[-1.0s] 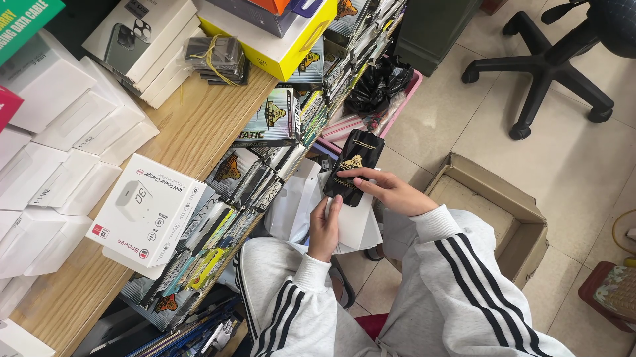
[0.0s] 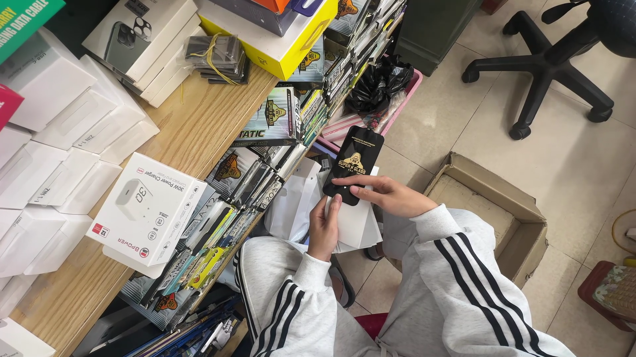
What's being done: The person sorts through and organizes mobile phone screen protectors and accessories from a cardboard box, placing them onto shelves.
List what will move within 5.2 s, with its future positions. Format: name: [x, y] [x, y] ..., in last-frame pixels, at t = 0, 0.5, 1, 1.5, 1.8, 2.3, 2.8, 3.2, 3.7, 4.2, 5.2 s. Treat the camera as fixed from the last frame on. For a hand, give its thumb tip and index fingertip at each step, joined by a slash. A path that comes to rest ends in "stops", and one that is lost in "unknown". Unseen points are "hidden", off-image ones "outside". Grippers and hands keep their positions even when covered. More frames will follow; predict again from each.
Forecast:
right hand: [356, 191]/[339, 184] [358, 179]/[350, 150] [355, 183]/[341, 168] [357, 182]/[342, 168] [358, 180]/[344, 162] [358, 182]/[344, 162] [356, 190]/[339, 186] stops

